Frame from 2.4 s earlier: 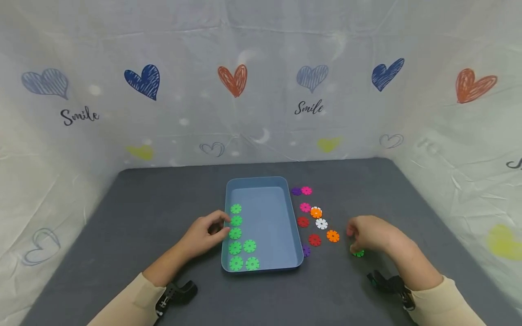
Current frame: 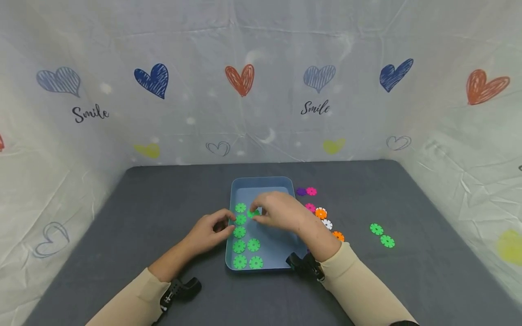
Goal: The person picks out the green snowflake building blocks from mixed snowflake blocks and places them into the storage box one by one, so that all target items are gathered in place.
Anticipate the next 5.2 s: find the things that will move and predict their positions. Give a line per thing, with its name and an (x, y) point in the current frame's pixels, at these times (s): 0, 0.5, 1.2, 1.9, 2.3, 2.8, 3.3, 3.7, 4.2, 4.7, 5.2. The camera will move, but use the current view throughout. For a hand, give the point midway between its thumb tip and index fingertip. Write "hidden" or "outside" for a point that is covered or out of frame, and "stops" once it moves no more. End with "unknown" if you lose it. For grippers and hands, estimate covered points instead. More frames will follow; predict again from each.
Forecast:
green snowflake block: (254, 214) (253, 222) (254, 229) stops
green snowflake block: (376, 229) (376, 229) (376, 229) (376, 229) (376, 229) (375, 230) (367, 225) (331, 197) (279, 179) (251, 196) (252, 215)
right hand: (250, 216) (250, 224) (250, 230) (284, 206) (359, 219) (376, 231) (366, 228) (332, 200) (279, 179) (250, 196) (250, 215)

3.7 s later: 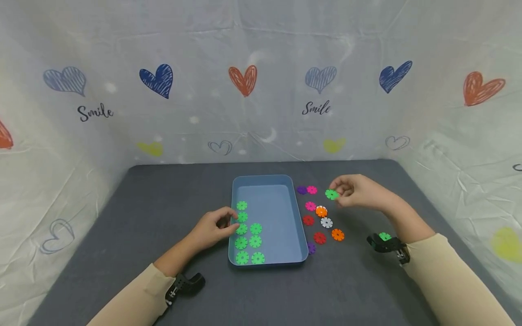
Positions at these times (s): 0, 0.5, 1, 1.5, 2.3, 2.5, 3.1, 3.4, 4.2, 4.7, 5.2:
green snowflake block: (332, 195) (281, 177) (253, 194) (255, 213) (255, 218) stops
green snowflake block: (385, 237) (385, 237) (385, 237) (385, 237) (385, 237) (385, 237) (385, 237) (385, 237) (384, 239) (372, 222) (319, 187)
right hand: (333, 198) (281, 178) (253, 195) (253, 213) (268, 207) (288, 208) (370, 218) (390, 229) (381, 240) (368, 224) (317, 189)

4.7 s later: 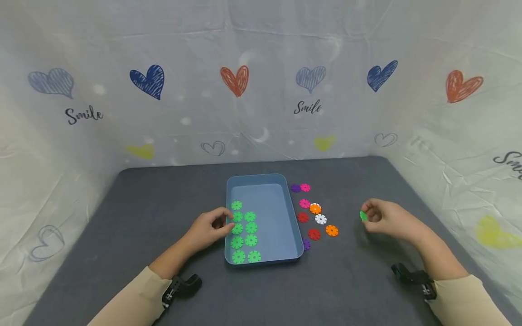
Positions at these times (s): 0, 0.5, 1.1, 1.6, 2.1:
green snowflake block: (364, 216) (312, 184) (253, 184) (251, 204) (249, 207)
right hand: (360, 219) (310, 187) (252, 183) (249, 204) (252, 206)

